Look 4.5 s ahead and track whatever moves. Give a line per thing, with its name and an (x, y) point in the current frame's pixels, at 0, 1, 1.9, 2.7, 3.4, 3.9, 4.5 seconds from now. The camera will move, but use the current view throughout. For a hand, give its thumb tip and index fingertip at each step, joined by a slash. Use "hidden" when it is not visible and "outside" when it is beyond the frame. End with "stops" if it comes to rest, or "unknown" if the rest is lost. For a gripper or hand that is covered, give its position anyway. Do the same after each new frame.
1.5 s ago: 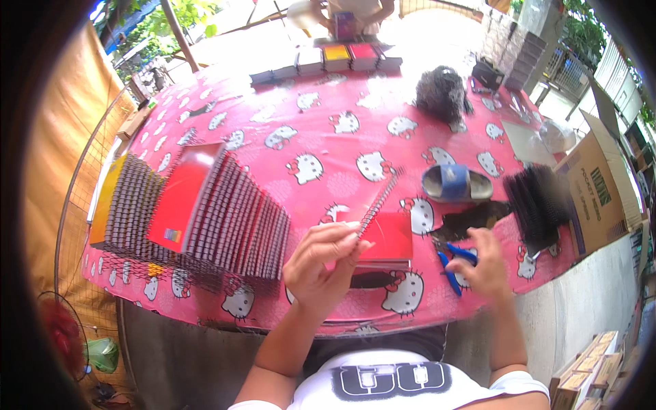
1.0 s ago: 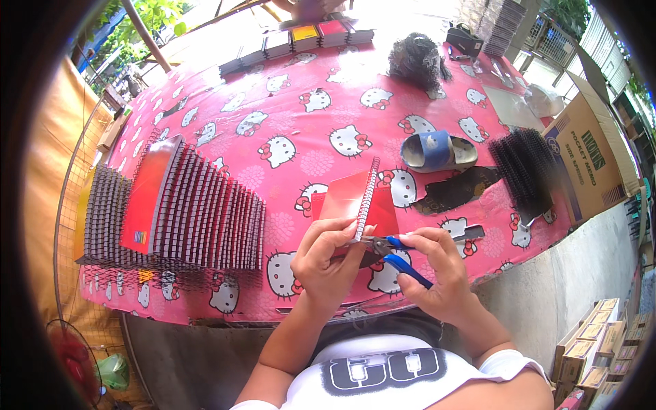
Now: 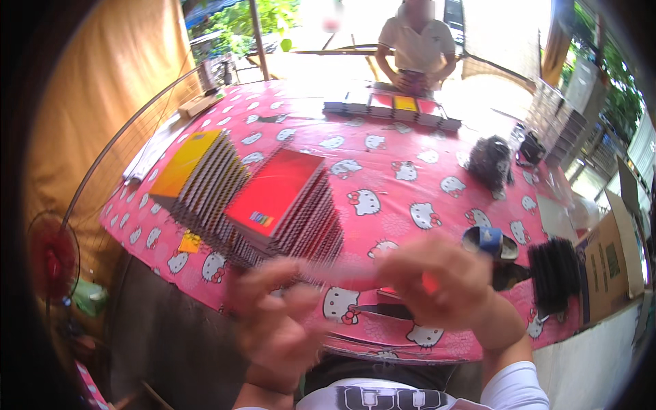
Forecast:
blue-handled cutting pliers: (480, 307) (500, 307) stops
blue slide sandal: (490, 244) (490, 244) (490, 244) (490, 244) (490, 244) (516, 239) (485, 239)
red spiral notebook: (343, 273) (274, 188) stops
red spiral notebook: (421, 279) (421, 279) (426, 263) (415, 271) (413, 267) (419, 268) (419, 266)
black spiral binding coil: hidden hidden (469, 274) (460, 285) (449, 279) (462, 279) (448, 272)
left hand: (318, 315)/(293, 278) (377, 321)/(366, 261) (437, 267)/(436, 261) (431, 283)/(435, 272) (432, 279)/(434, 268) (433, 278)/(427, 264) (418, 266)/(413, 250)
right hand: (390, 285)/(379, 242) (523, 231)/(533, 224) (468, 277)/(472, 264) (448, 287)/(458, 277) (456, 272)/(461, 264) (493, 252)/(499, 234) (469, 259)/(471, 234)

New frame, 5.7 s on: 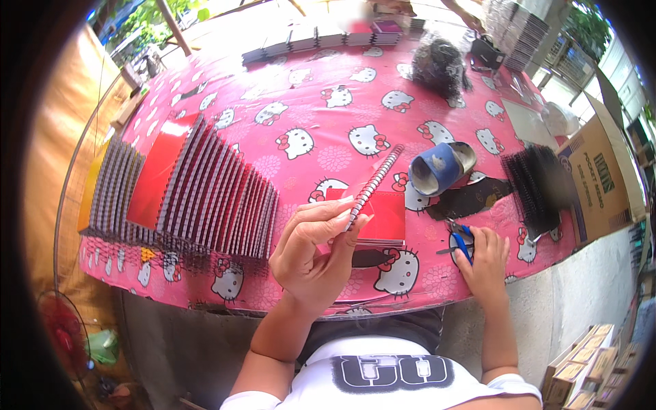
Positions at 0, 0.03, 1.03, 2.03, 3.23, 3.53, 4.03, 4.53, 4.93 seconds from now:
blue-handled cutting pliers: (459, 236) (458, 234) (386, 258) (446, 245) stops
red spiral notebook: (371, 193) (371, 190) (361, 186) (156, 167) stops
red spiral notebook: (377, 218) (377, 218) (377, 218) (377, 218) (361, 197) (359, 203) (360, 208) (358, 211) (361, 206)
black spiral binding coil: hidden hidden hidden hidden (432, 204) (431, 209) (409, 215) (400, 216) (429, 217)
left hand: (360, 224)/(344, 223) (362, 223)/(347, 223) (346, 228)/(340, 228) (126, 191)/(113, 188) (382, 202)/(380, 193) (392, 209)/(384, 201) (382, 219)/(383, 207) (383, 219)/(384, 209) (391, 217)/(384, 195)
right hand: (460, 252)/(474, 227) (460, 249)/(473, 225) (404, 268)/(381, 250) (514, 181)/(519, 179) (429, 209)/(430, 195) (419, 212)/(417, 200) (397, 217)/(406, 205) (402, 216)/(400, 210) (458, 181)/(459, 162)

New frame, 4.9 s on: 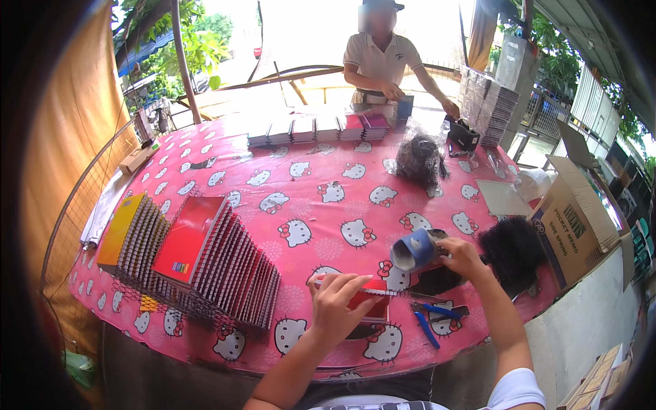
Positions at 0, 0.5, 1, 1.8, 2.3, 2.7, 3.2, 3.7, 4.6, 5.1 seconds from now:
blue-handled cutting pliers: (426, 317) (426, 317) (426, 317) (426, 317) (426, 317) (421, 316) (376, 316) (428, 309) (450, 307) (450, 307)
blue slide sandal: (420, 250) (407, 228) (404, 259) (379, 260) (419, 244) stops
red spiral notebook: (351, 288) (356, 286) (360, 285) (353, 284) (352, 281) (353, 267) (353, 270) (334, 284) (186, 239) (186, 239)
black spiral binding coil: (408, 294) (406, 292) (398, 291) (375, 289) (354, 275) (355, 263) (355, 266) (338, 280) hidden hidden
left hand: (376, 296)/(370, 279) (375, 297)/(364, 284) (370, 293)/(360, 282) (321, 282)/(321, 268) (332, 288)/(324, 274) (343, 284)/(334, 273) (345, 295)/(341, 289) (322, 299)/(320, 289) (144, 262)/(150, 247) (364, 269)/(358, 257)
right hand: (436, 261)/(436, 244) (420, 248)/(425, 233) (411, 267)/(411, 252) (386, 272)/(380, 252) (425, 307)/(441, 276) (416, 330)/(422, 305) (370, 332)/(382, 300) (423, 317)/(429, 296) (233, 212)/(240, 176) (479, 245)/(488, 240)

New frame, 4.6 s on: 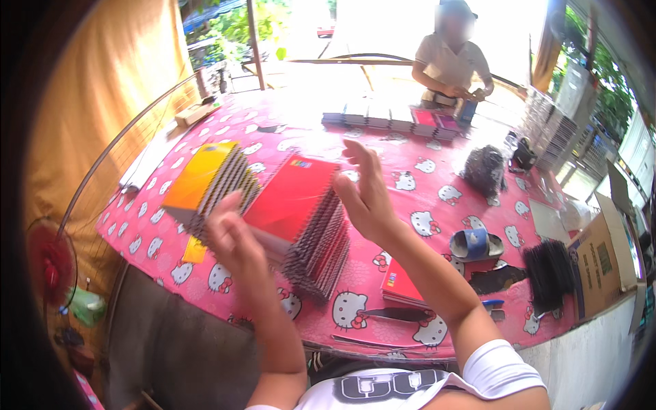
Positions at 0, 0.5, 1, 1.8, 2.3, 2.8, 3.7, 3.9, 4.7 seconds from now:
blue slide sandal: (477, 245) (477, 245) (477, 245) (477, 245) (477, 245) (477, 245) (477, 245) (477, 245) (491, 280)
red spiral notebook: (404, 283) (404, 283) (412, 283) (423, 266) (420, 271) (420, 272) (419, 272) (415, 272) (425, 274)
black spiral binding coil: hidden hidden hidden (452, 277) (449, 283) (450, 283) (444, 281) (449, 286) (442, 286)
left hand: (225, 213)/(228, 199) (425, 258)/(421, 246) (420, 267)/(419, 263) (435, 273)/(426, 266) (432, 280)/(424, 272) (427, 280)/(421, 272) (426, 282)/(426, 273) (425, 284)/(425, 274) (433, 285)/(428, 271)
right hand: (335, 180)/(345, 147) (519, 260)/(527, 257) (527, 258)/(532, 252) (445, 280)/(447, 270) (443, 281)/(444, 275) (439, 283)/(449, 273) (440, 281)/(446, 279) (452, 274)/(453, 275) (471, 276)/(473, 255)

